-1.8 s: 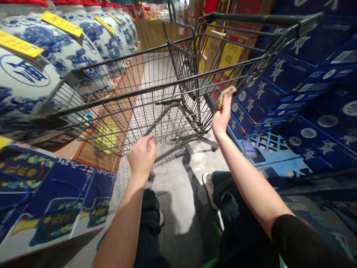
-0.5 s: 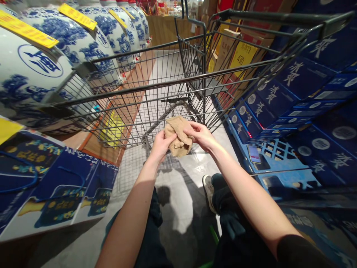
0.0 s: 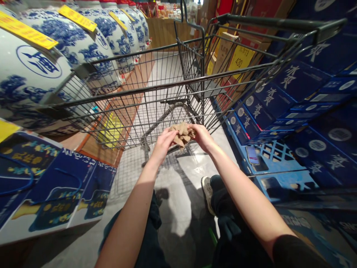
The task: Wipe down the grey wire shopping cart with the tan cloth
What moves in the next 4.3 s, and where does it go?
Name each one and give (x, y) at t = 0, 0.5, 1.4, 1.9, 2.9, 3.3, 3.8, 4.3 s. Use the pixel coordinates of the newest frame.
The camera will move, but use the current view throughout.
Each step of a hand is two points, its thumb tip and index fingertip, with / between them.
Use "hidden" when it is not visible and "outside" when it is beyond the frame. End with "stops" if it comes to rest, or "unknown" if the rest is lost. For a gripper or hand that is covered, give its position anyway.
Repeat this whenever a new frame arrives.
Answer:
tan cloth: (182, 134) (194, 125) (214, 110) (222, 104) (214, 104) (224, 112) (220, 114) (226, 115)
left hand: (177, 133)/(181, 132) (187, 141)/(193, 140) (177, 133)/(179, 119) (175, 135)/(175, 120) stops

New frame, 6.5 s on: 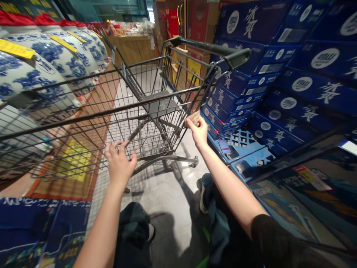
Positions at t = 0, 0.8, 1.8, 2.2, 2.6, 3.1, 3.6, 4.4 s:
tan cloth: (192, 119) (180, 211) hidden (159, 203) hidden hidden (188, 185) (256, 137)
grey wire shopping cart: (134, 113) (110, 153) (89, 167) (86, 161) (86, 167) (86, 168) (94, 159) (105, 146)
left hand: (133, 152)/(127, 142) (145, 172)/(154, 147) (149, 174)/(159, 166) (148, 179)/(159, 169) (148, 179)/(158, 173) (148, 180)/(159, 176) unknown
right hand: (188, 119)/(194, 126) (174, 244)/(172, 245) unknown

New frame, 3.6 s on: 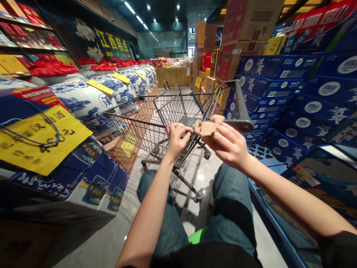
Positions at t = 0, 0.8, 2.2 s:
tan cloth: (207, 127) (226, 106) (192, 139)
right hand: (205, 147)/(200, 148) (217, 129)/(211, 126) (199, 142)/(197, 146)

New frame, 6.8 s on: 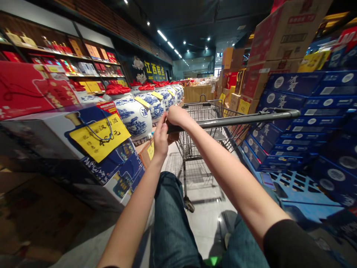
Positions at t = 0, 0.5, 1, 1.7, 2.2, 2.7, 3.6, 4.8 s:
tan cloth: (173, 132) (171, 132) (171, 131) (171, 131) (165, 132) (158, 130) (149, 127) (155, 123)
grey wire shopping cart: (206, 132) (203, 131) (207, 129) (207, 130) (201, 130) (195, 132) (193, 127) (201, 128)
right hand: (166, 114)/(166, 119) (165, 120)/(170, 127) unknown

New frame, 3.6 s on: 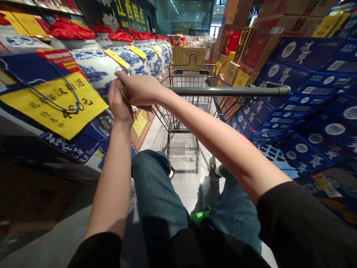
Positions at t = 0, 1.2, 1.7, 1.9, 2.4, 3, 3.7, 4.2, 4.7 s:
tan cloth: (131, 97) (141, 90) (146, 91) (134, 90) (160, 94) (202, 99) (194, 105) (192, 106) (186, 105)
grey wire shopping cart: (190, 100) (200, 102) (199, 102) (196, 100) (193, 102) (196, 99) (201, 100) (199, 101) (195, 102)
left hand: (108, 78)/(127, 85) (125, 81)/(134, 86) (125, 82)/(136, 84) (123, 82)/(135, 84) (135, 77)/(139, 73) (204, 85)/(197, 91) (188, 86)/(181, 92) (185, 87)/(180, 92) (183, 87)/(179, 92)
right hand: (132, 100)/(115, 73) (152, 89)/(148, 89) (155, 90)/(156, 91) (142, 91)/(143, 91) (170, 102)/(165, 66) (202, 96)/(205, 96) (210, 91)/(206, 94) (206, 90)/(201, 93) (199, 90)/(195, 95)

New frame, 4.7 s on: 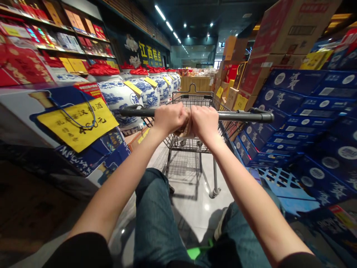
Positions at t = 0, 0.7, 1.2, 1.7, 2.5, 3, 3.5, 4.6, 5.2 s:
tan cloth: (184, 125) (164, 123) (171, 125) (182, 122) (157, 119) (154, 119) (157, 122) (165, 124) (157, 121)
left hand: (180, 110)/(178, 114) (157, 109)/(158, 113) (167, 110)/(168, 109) (181, 115)/(178, 110) (155, 108)/(156, 108) (154, 110)/(153, 107) (155, 106)/(154, 106) (162, 107)/(161, 113) (155, 105)/(155, 111)
right hand: (194, 112)/(192, 116) (197, 114)/(193, 115) (194, 113)/(192, 112) (193, 111)/(190, 109) (192, 112)/(189, 110) (192, 112)/(189, 112) (193, 114)/(189, 111) (192, 115)/(189, 115) (191, 116)/(189, 112)

